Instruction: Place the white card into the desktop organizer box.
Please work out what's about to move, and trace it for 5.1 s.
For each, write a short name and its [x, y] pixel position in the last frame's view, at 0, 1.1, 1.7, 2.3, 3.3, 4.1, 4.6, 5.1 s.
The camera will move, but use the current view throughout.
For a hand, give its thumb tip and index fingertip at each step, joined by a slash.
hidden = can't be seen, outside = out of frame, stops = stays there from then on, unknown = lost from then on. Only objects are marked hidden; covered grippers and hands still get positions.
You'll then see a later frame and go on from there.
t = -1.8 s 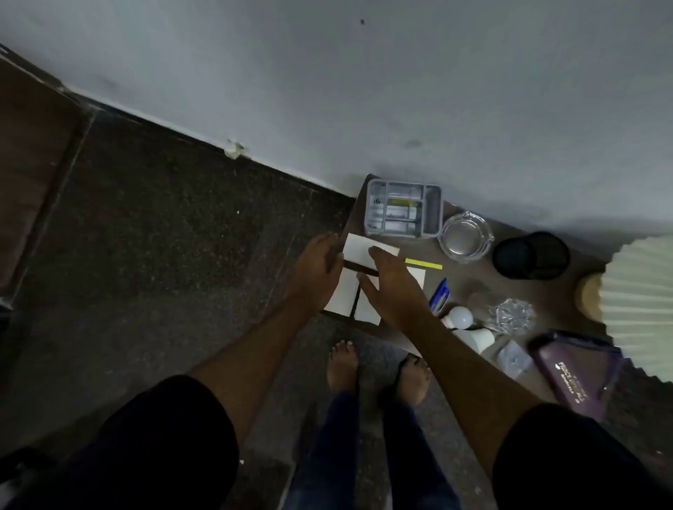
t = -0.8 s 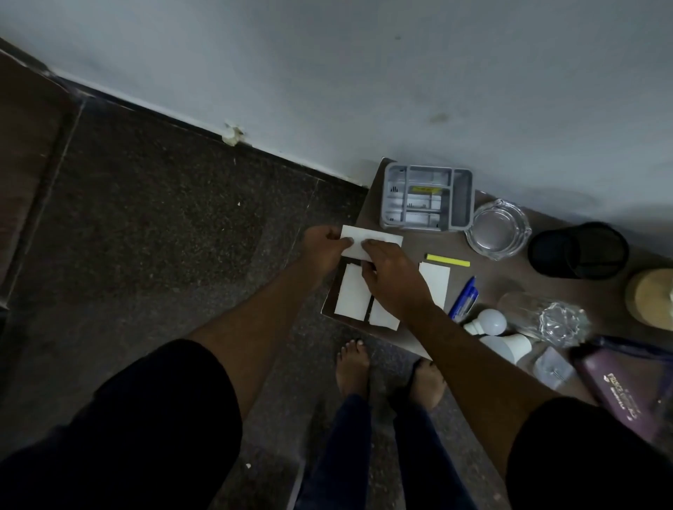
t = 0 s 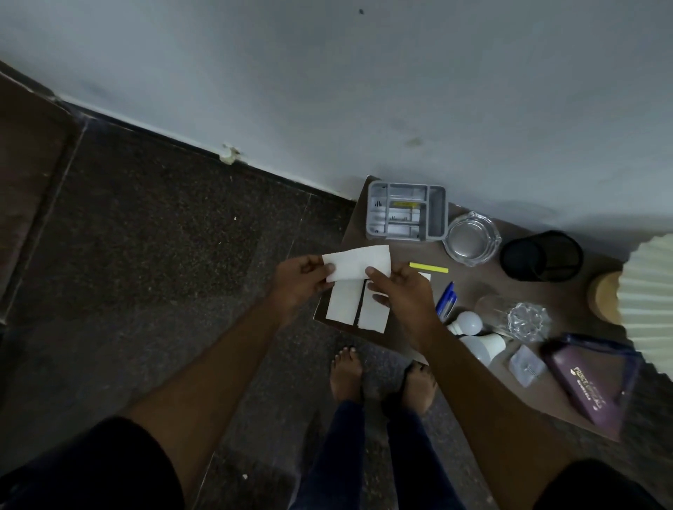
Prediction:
white folded paper card: [356, 263] [426, 206] [416, 168] [409, 180] [408, 186] stops
left hand: [332, 269]/[331, 264] [414, 200]/[414, 196] [405, 167]/[401, 165] [401, 178]/[398, 172] [401, 181]/[397, 169] [370, 230]/[369, 223] [328, 285]/[327, 281] [331, 286]/[324, 280]
right hand: [369, 271]/[377, 265] [429, 210]/[431, 201] [426, 171]/[437, 178] [416, 189]/[422, 185] [418, 192]/[428, 164] [410, 228]/[418, 214] [366, 296]/[368, 287] [347, 320]/[346, 296]

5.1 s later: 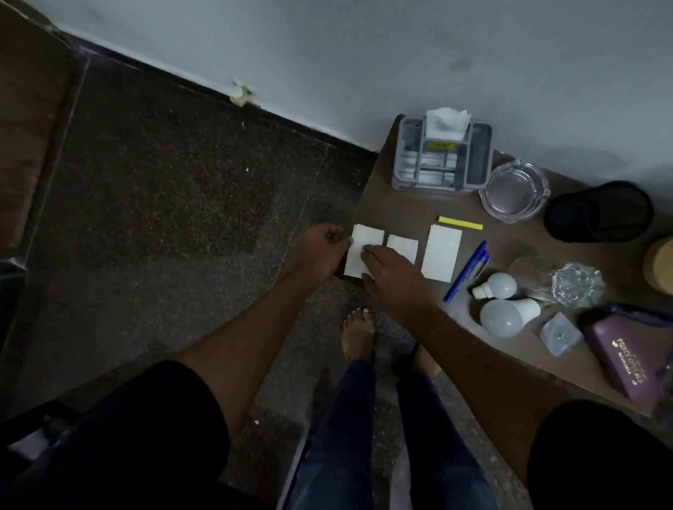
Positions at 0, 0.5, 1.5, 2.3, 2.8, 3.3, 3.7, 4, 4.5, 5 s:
white folded paper card: [363, 250] [350, 239] [426, 225] [453, 132] [446, 144] [443, 150] stops
left hand: [349, 240]/[341, 233] [342, 232]/[341, 233] [416, 217]/[418, 216] [450, 126]/[442, 116] [443, 136]/[439, 129] [434, 143]/[432, 143] [429, 149]/[428, 141] [409, 143]/[413, 136] [368, 216]/[366, 210] [352, 238]/[344, 226]
right hand: [366, 276]/[365, 251] [352, 256]/[353, 235] [439, 224]/[438, 226] [470, 128]/[475, 132] [458, 141]/[463, 130] [456, 146]/[458, 150] [462, 154]/[462, 144] [471, 147]/[473, 135] [416, 239]/[417, 233] [397, 275]/[398, 250]

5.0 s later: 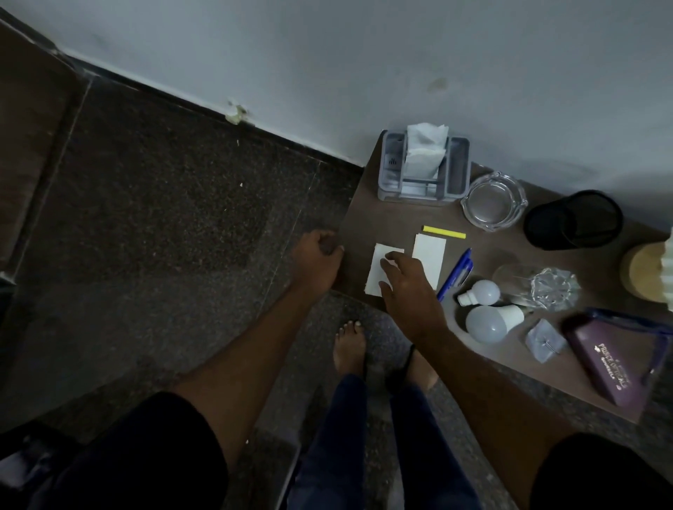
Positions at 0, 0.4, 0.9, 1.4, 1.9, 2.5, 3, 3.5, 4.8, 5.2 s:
white folded paper card: [382, 269] [361, 258] [339, 252] [345, 246] [388, 238] [481, 160] [475, 139] [469, 160] [466, 158] [462, 167]
left hand: [340, 247]/[332, 235] [333, 240]/[333, 235] [333, 243]/[330, 243] [334, 238]/[332, 235] [380, 227]/[380, 221] [458, 179]/[461, 156] [459, 155]/[468, 129] [455, 162]/[461, 139] [454, 168]/[472, 155] [458, 178]/[457, 161]
right hand: [383, 282]/[385, 258] [362, 272]/[364, 249] [342, 254]/[342, 237] [354, 245]/[362, 234] [402, 233]/[402, 239] [484, 181]/[486, 165] [479, 170]/[488, 136] [463, 179]/[472, 147] [467, 157]/[480, 147] [486, 173]/[488, 164]

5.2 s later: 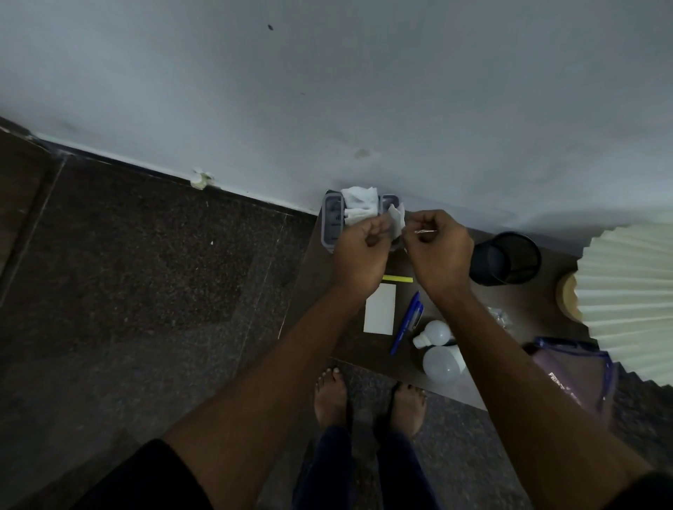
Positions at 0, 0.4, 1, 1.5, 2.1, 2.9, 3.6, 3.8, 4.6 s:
white folded paper card: [380, 309] [380, 309] [365, 297] [306, 296] [297, 294] [330, 211] [331, 212] [331, 212] [329, 219]
left hand: [386, 234]/[385, 218] [368, 289]/[366, 271] [326, 310]/[326, 296] [290, 297]/[290, 288] [287, 289]/[291, 290] [312, 237]/[316, 217] [323, 225]/[325, 213] [323, 226]/[324, 211] [348, 287]/[350, 277]
right hand: [411, 228]/[412, 219] [396, 278]/[393, 273] [356, 318]/[361, 291] [307, 310]/[305, 286] [305, 301]/[304, 286] [343, 244]/[336, 207] [341, 235]/[336, 210] [341, 236]/[337, 209] [362, 286]/[359, 280]

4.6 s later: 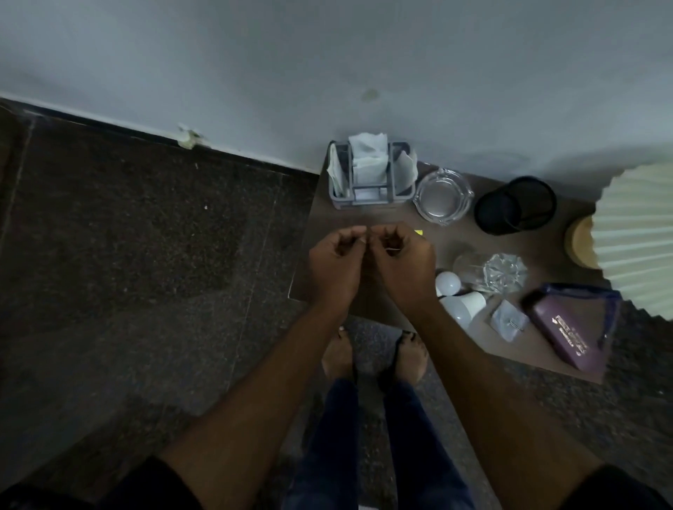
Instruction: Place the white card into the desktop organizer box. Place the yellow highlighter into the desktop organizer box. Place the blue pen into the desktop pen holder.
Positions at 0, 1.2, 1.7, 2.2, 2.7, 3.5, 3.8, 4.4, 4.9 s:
yellow highlighter: [419, 232] [399, 227] [386, 201] [383, 186] stops
blue pen: [411, 284] [411, 284] [411, 284] [411, 284] [411, 284] [411, 284] [411, 284] [411, 284] [421, 269]
left hand: [359, 241]/[360, 231] [377, 228]/[374, 219] [362, 212]/[358, 202] [363, 216]/[357, 204] [358, 233]/[355, 219] [377, 228]/[374, 216] [383, 263]/[381, 251] [408, 284]/[405, 277] [411, 269]/[411, 268]
right hand: [375, 239]/[372, 232] [428, 230]/[427, 221] [416, 202]/[418, 188] [395, 184]/[392, 178] [379, 195]/[380, 196] [401, 208]/[399, 205] [413, 262]/[412, 257] [440, 265]/[435, 264] [437, 260]/[431, 261]

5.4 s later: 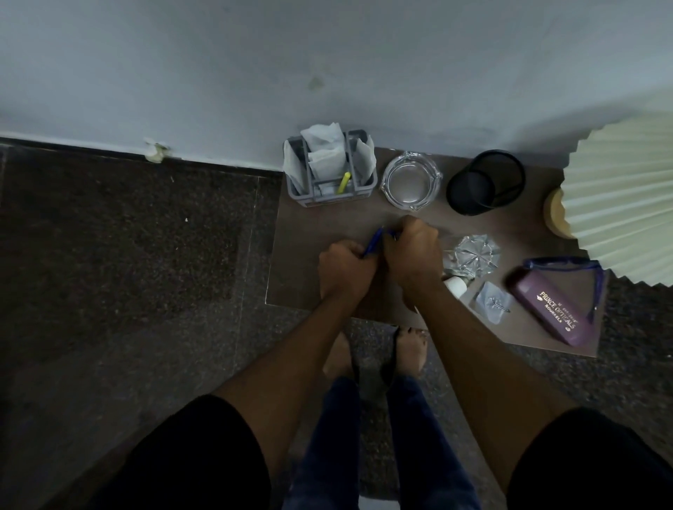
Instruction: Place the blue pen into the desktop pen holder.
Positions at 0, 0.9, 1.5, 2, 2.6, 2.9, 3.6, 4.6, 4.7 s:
blue pen: [372, 245] [338, 280] [333, 284] [335, 275] [362, 264] [383, 264] [396, 269] [492, 198] [537, 182]
blue and clear pen cap: [393, 234] [373, 216] [365, 222] [360, 227] [384, 219] [404, 217] [424, 219] [471, 145] [507, 131]
left hand: [379, 255]/[370, 261] [347, 275]/[348, 265] [348, 273]/[350, 262] [350, 266]/[350, 256] [369, 266]/[354, 258] [384, 274]/[368, 265] [385, 290]/[386, 278] [430, 219]/[431, 207] [455, 199]/[453, 190]
right hand: [393, 233]/[398, 234] [383, 203]/[377, 207] [375, 211]/[370, 214] [364, 216]/[362, 211] [387, 196]/[376, 233] [403, 201]/[400, 231] [419, 201]/[417, 226] [465, 158]/[453, 145] [498, 146]/[490, 135]

